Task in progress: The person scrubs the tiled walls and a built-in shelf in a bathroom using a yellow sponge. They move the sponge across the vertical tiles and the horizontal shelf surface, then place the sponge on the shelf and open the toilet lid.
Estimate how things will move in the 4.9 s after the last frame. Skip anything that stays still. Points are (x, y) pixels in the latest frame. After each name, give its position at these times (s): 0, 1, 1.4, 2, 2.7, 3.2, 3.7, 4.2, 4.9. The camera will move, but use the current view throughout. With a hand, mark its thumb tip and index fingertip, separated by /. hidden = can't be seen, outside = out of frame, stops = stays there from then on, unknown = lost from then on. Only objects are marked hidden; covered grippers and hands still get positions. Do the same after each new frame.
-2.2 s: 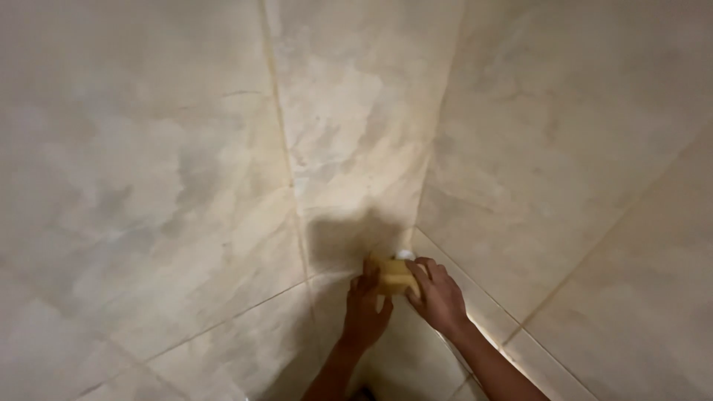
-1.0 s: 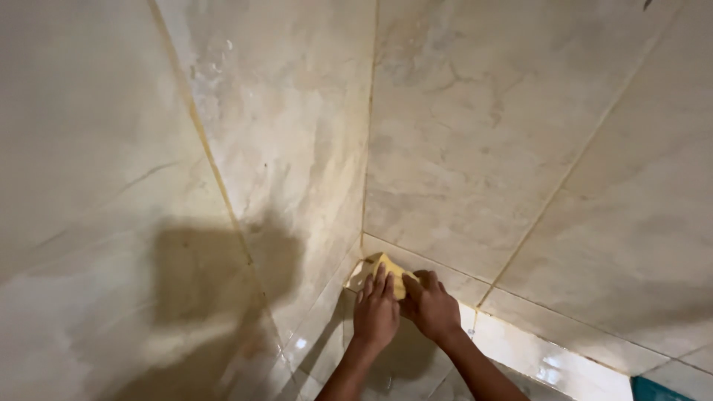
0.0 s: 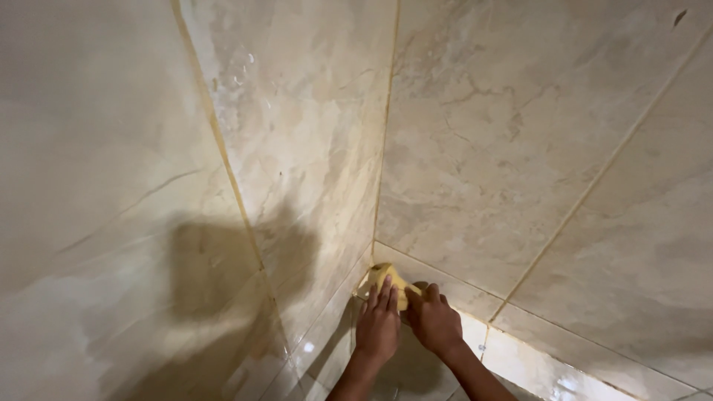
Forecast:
yellow sponge: (396, 286) (421, 301) (430, 302) (453, 302) (450, 294) (486, 311) (638, 385) outside outside
left hand: (395, 316)/(393, 286) (422, 329)/(417, 298) (430, 327)/(422, 299) (450, 324)/(447, 297) (440, 312)/(439, 289) (472, 329)/(474, 303) outside/(621, 377) outside/(650, 399) outside
right hand: (406, 312)/(406, 290) (429, 327)/(432, 294) (441, 326)/(445, 297) (462, 328)/(468, 299) (455, 319)/(462, 293) (498, 337)/(500, 311) outside/(659, 383) outside outside

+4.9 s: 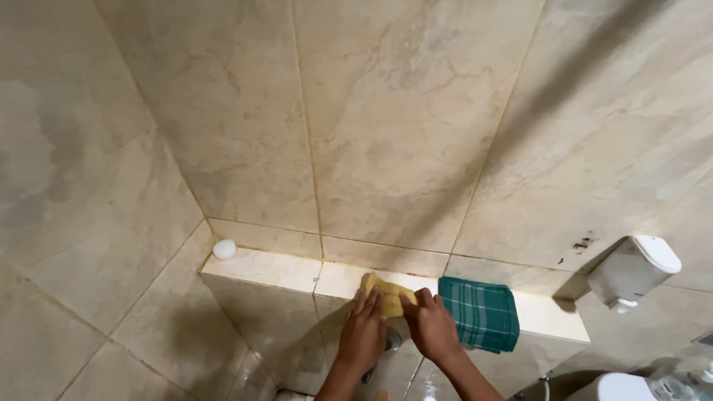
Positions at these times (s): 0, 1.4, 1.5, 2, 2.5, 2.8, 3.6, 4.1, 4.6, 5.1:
yellow sponge: (390, 297) (396, 282) (394, 277) (400, 286) (400, 279) (403, 277) (402, 282) (399, 287) (403, 279) (406, 287)
left hand: (382, 322)/(380, 294) (393, 305)/(387, 277) (395, 297)/(387, 270) (395, 308)/(389, 280) (387, 295)/(396, 269) (393, 289)/(400, 268) (393, 296)/(397, 276) (391, 297)/(395, 282) (398, 292)/(400, 273) (399, 300)/(404, 284)
right hand: (408, 315)/(400, 295) (409, 298)/(406, 281) (409, 289)/(404, 272) (415, 306)/(410, 284) (412, 295)/(408, 273) (412, 294)/(409, 272) (414, 300)/(406, 279) (413, 304)/(404, 286) (411, 294)/(408, 274) (420, 306)/(412, 286)

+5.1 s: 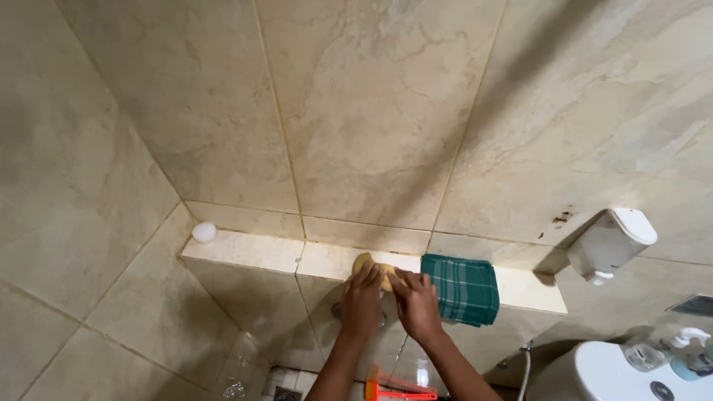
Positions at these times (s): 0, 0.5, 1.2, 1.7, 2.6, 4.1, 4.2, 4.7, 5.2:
yellow sponge: (382, 274) (380, 275) (327, 263) (256, 264) (203, 255) (92, 339) (20, 367) outside outside
left hand: (376, 287)/(380, 270) (380, 293)/(379, 269) (323, 282)/(324, 258) (249, 284)/(253, 259) (195, 274)/(205, 251) (96, 360)/(59, 331) (38, 385)/outside outside outside
right hand: (397, 293)/(388, 273) (393, 291)/(383, 272) (339, 281)/(332, 261) (269, 280)/(261, 263) (213, 274)/(206, 253) (125, 345)/(94, 331) (73, 359)/(31, 349) outside outside

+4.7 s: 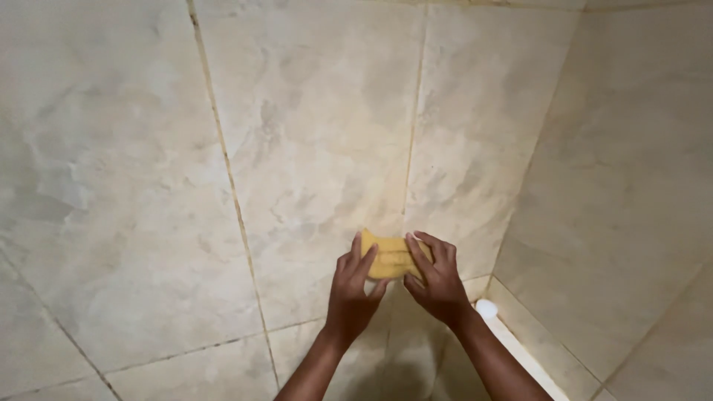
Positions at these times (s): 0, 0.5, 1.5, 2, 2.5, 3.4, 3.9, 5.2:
yellow sponge: (392, 256) (387, 192) (403, 222) (390, 276) (400, 217) (390, 277) (373, 218) (337, 199)
left hand: (385, 282)/(374, 245) (380, 220)/(370, 182) (401, 238)/(387, 198) (389, 306)/(377, 272) (401, 242)/(382, 206) (394, 318)/(371, 281) (371, 244)/(348, 210) (326, 234)/(311, 194)
right hand: (408, 277)/(408, 235) (406, 212)/(406, 175) (414, 233)/(413, 213) (404, 290)/(402, 273) (415, 220)/(413, 203) (404, 289)/(403, 270) (384, 231)/(386, 207) (354, 217)/(351, 190)

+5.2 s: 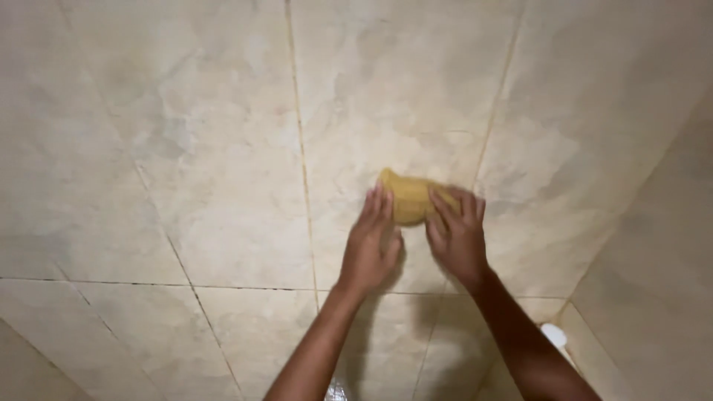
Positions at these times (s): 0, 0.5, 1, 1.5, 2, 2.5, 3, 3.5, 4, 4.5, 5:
yellow sponge: (413, 199) (382, 290) (339, 197) (272, 206) (281, 273) (249, 208) (226, 269) (245, 257) (263, 242) (274, 281) (267, 288)
left hand: (395, 234)/(387, 191) (368, 331)/(364, 295) (335, 246)/(315, 200) (269, 246)/(247, 207) (280, 313)/(259, 275) (253, 252)/(226, 209) (234, 302)/(213, 275) (248, 294)/(225, 257) (265, 280)/(244, 245) (269, 324)/(259, 285) (262, 325)/(244, 286)
right hand: (430, 221)/(431, 192) (399, 305)/(394, 288) (362, 211)/(359, 184) (297, 221)/(283, 196) (305, 284)/(296, 266) (270, 226)/(265, 198) (249, 285)/(237, 266) (270, 269)/(266, 249) (283, 261)/(274, 238) (293, 295)/(286, 276) (289, 305)/(284, 281)

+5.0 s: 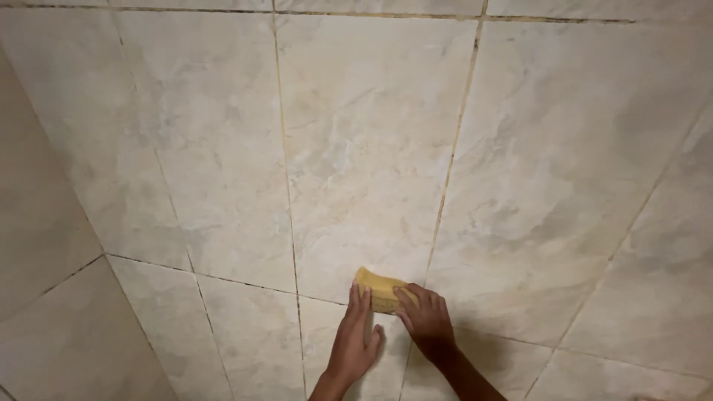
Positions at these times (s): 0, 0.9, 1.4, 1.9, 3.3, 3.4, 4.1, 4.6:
yellow sponge: (383, 292) (372, 186) (343, 224) (343, 191) (388, 189) (381, 204) (349, 290) (318, 248)
left hand: (377, 327)/(366, 286) (364, 215)/(355, 172) (332, 252)/(330, 220) (338, 221)/(328, 182) (381, 216)/(374, 180) (373, 231)/(367, 196) (338, 315)/(336, 288) (306, 272)/(291, 233)
right hand: (399, 314)/(399, 289) (384, 206)/(388, 178) (358, 248)/(357, 224) (361, 209)/(365, 187) (400, 219)/(406, 192) (394, 233)/(398, 207) (367, 309)/(374, 291) (334, 267)/(339, 247)

